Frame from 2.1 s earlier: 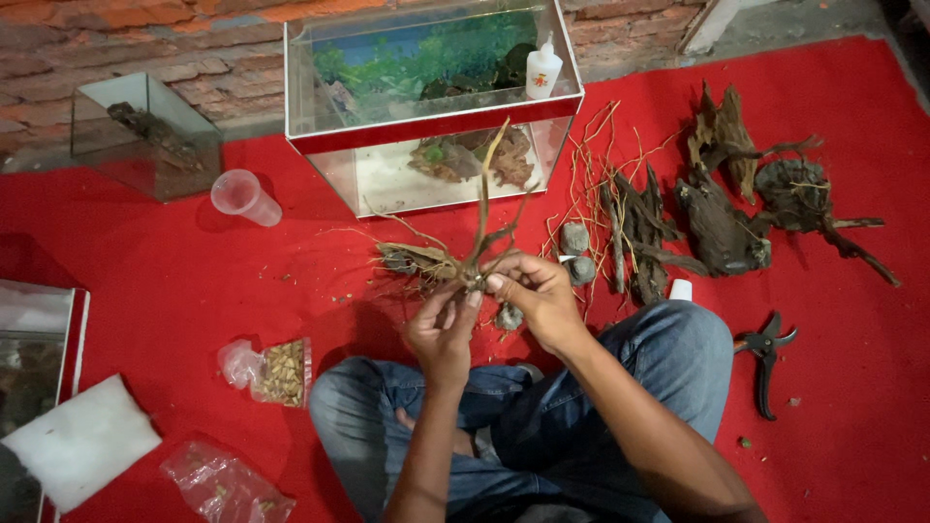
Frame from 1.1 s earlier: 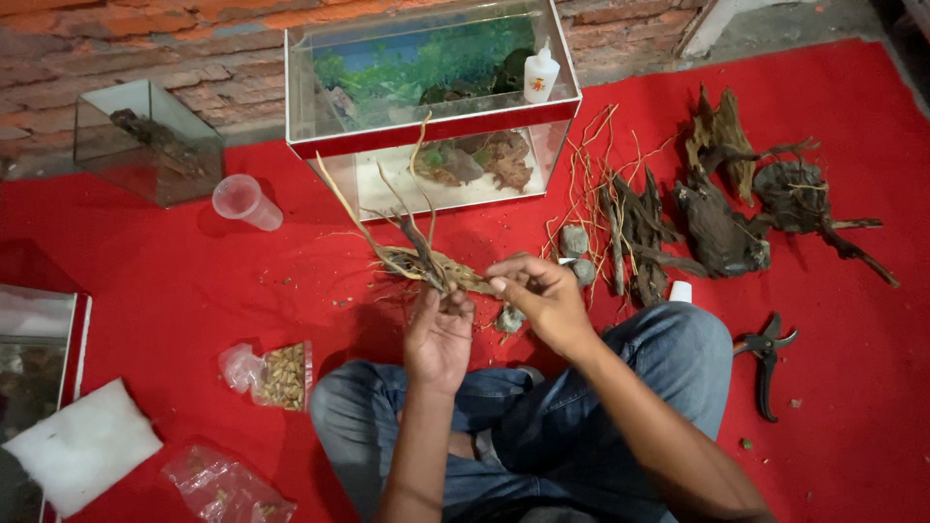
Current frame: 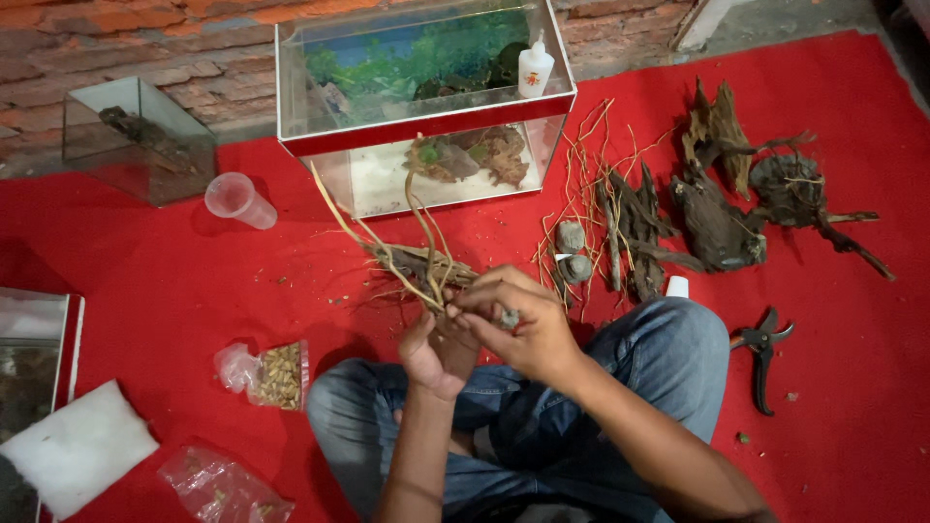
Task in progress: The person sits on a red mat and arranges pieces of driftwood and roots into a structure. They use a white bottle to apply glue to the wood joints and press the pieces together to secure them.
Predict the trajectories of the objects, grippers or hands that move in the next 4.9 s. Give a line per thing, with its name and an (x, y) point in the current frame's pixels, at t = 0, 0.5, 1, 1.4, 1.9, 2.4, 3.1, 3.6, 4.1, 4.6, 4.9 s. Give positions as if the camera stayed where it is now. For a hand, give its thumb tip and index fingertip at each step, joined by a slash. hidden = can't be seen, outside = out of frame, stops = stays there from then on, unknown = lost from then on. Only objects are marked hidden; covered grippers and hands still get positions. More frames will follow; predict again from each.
branching driftwood and root bundle: (429, 276) (445, 268) (452, 268) (457, 259) (462, 259) (468, 259) (464, 258) (467, 257) (462, 266) (466, 262) (475, 259)
left hand: (430, 313)/(444, 293) (454, 304)/(455, 287) (460, 304)/(462, 288) (468, 296)/(463, 282) (482, 299)/(472, 289) (488, 303)/(470, 296) (483, 294)/(467, 287) (492, 289)/(475, 276) (490, 295)/(472, 283) (496, 297)/(478, 284) (483, 293)/(477, 286)
right hand: (457, 316)/(454, 302) (471, 299)/(466, 289) (475, 296)/(473, 285) (477, 292)/(472, 284) (488, 287)/(483, 284) (490, 290)/(486, 284) (485, 283)/(481, 279) (490, 280)/(485, 277) (501, 284)/(497, 279) (493, 292)/(489, 284) (491, 288)/(489, 280)

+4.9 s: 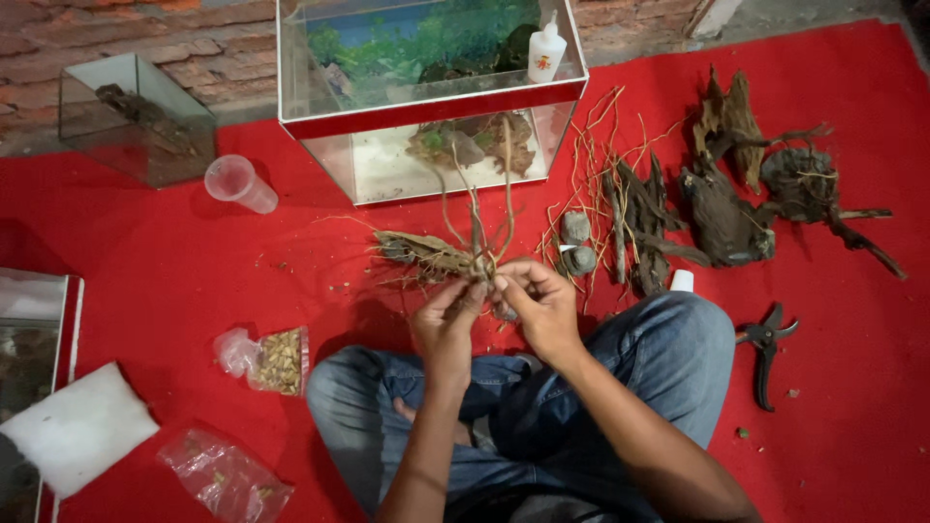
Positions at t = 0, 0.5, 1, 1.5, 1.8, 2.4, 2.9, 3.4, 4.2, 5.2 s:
branching driftwood and root bundle: (480, 250) (468, 251) (464, 252) (462, 252) (460, 255) (454, 261) (451, 260) (446, 259) (441, 260) (450, 265)

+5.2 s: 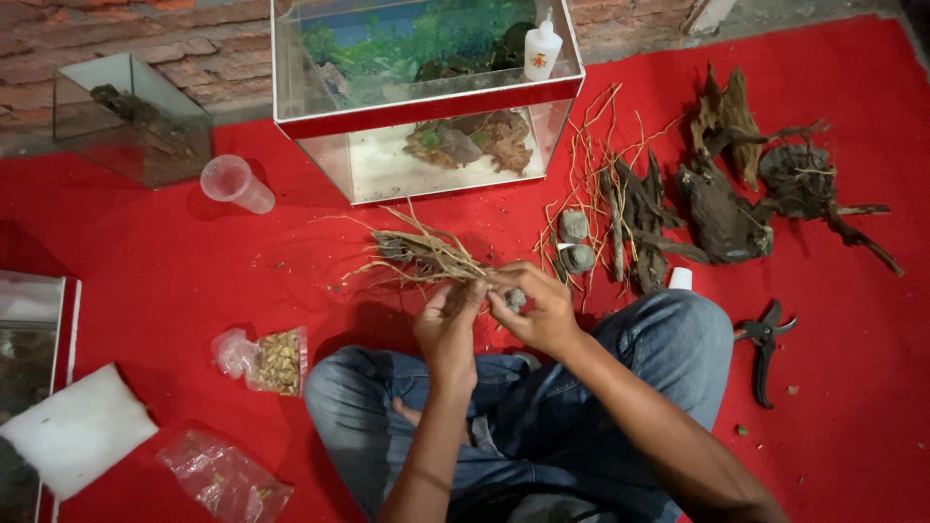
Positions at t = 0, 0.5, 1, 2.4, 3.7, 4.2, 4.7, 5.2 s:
branching driftwood and root bundle: (448, 264) (441, 284) (439, 287) stops
left hand: (488, 277)/(477, 272) (447, 282)/(457, 273) (462, 284)/(461, 271) (463, 287)/(456, 276) (471, 292)/(461, 275) (470, 291)/(456, 272) (467, 287)/(453, 270) (471, 284)/(453, 266)
right hand: (487, 291)/(488, 283) (490, 303)/(490, 289) (486, 305)/(484, 290) (484, 310)/(478, 292) (486, 304)/(480, 296) (483, 303)/(475, 290) stops

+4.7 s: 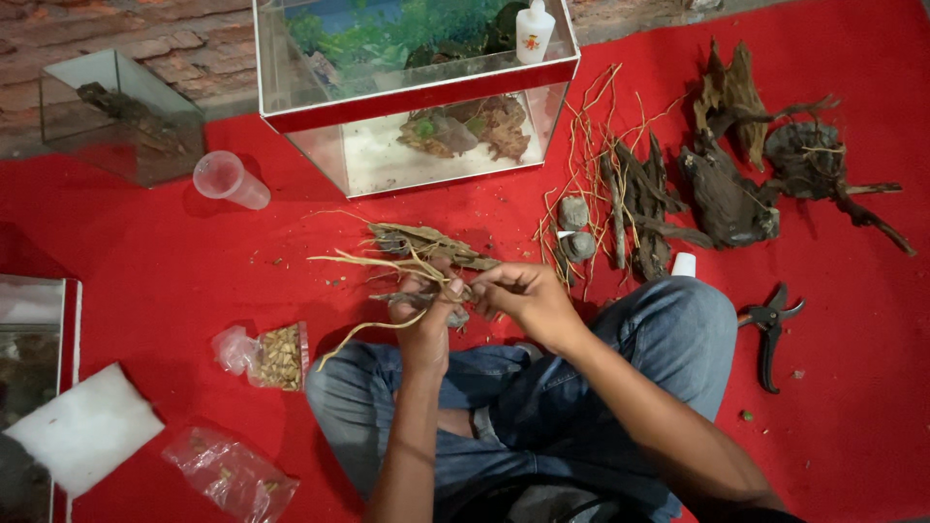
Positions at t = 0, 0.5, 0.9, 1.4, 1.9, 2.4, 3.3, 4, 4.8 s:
branching driftwood and root bundle: (429, 283) (428, 284) (430, 279) (428, 280) (427, 280) (430, 282) (419, 261) (408, 250) (401, 248)
left hand: (461, 282)/(446, 264) (465, 278)/(446, 261) (459, 275)/(455, 274) (457, 282)/(458, 278) (455, 281)/(454, 277) (468, 279)/(465, 274) (452, 263)/(448, 257) (447, 250)/(438, 245) (433, 248)/(427, 241)
right hand: (478, 291)/(471, 285) (472, 295)/(469, 283) (479, 291)/(473, 283) (481, 291)/(473, 280) (482, 290)/(475, 278) (484, 290)/(477, 277) (481, 264)/(472, 258) (464, 260)/(457, 255) (460, 244)/(456, 240)

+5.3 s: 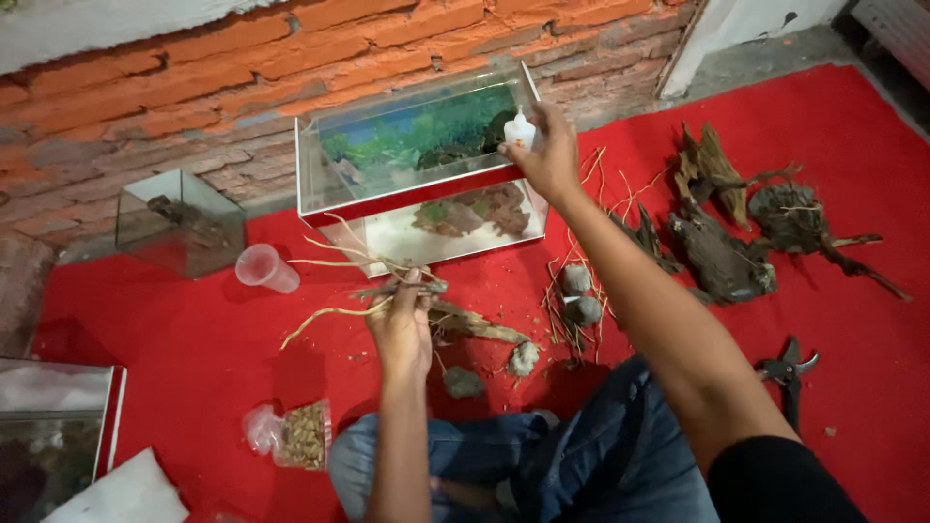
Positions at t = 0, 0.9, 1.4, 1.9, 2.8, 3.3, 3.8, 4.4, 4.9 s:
branching driftwood and root bundle: (391, 282) (405, 284) stops
white glue bottle: (519, 134) (488, 262) (481, 263) (477, 264) (497, 232) (501, 221) (485, 255) (478, 266) (479, 264)
right hand: (500, 148)/(531, 101) (490, 272)/(480, 252) (485, 274)/(483, 254) (482, 273)/(479, 254) (495, 249)/(484, 224) (501, 235)/(493, 208) (488, 262)/(476, 247) (483, 276)/(476, 258) (485, 274)/(475, 257)

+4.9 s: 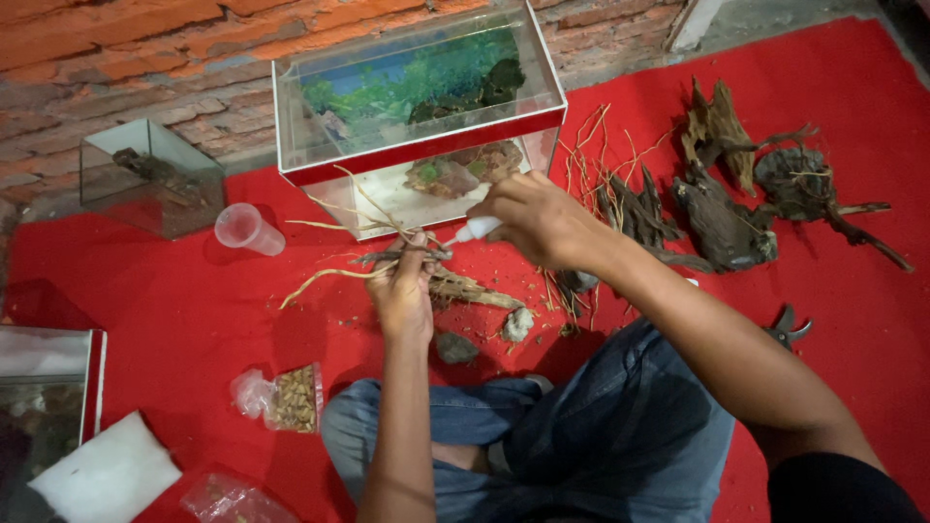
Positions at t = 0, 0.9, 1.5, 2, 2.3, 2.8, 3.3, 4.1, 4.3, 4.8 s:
branching driftwood and root bundle: (400, 251) (398, 252) (401, 252) (401, 252) (403, 252) (408, 251) (414, 251) (418, 252) (419, 249) (435, 239)
white glue bottle: (480, 227) (539, 74) stops
left hand: (422, 239)/(420, 234) (422, 242)/(424, 241) (423, 240)/(421, 240) (425, 240)/(421, 240) (425, 240)/(423, 239) (435, 241)/(430, 235) (438, 241)/(436, 238) (445, 241)/(440, 235) (443, 239)/(442, 231) (457, 252)/(458, 243)
right hand: (485, 238)/(476, 220) (532, 88)/(547, 64) (525, 98)/(541, 54) (524, 100)/(541, 56) (523, 103)/(545, 52) (546, 165)/(554, 162) (466, 268)/(467, 259) (469, 268)/(465, 266) (470, 265)/(466, 264) (475, 260)/(472, 262)

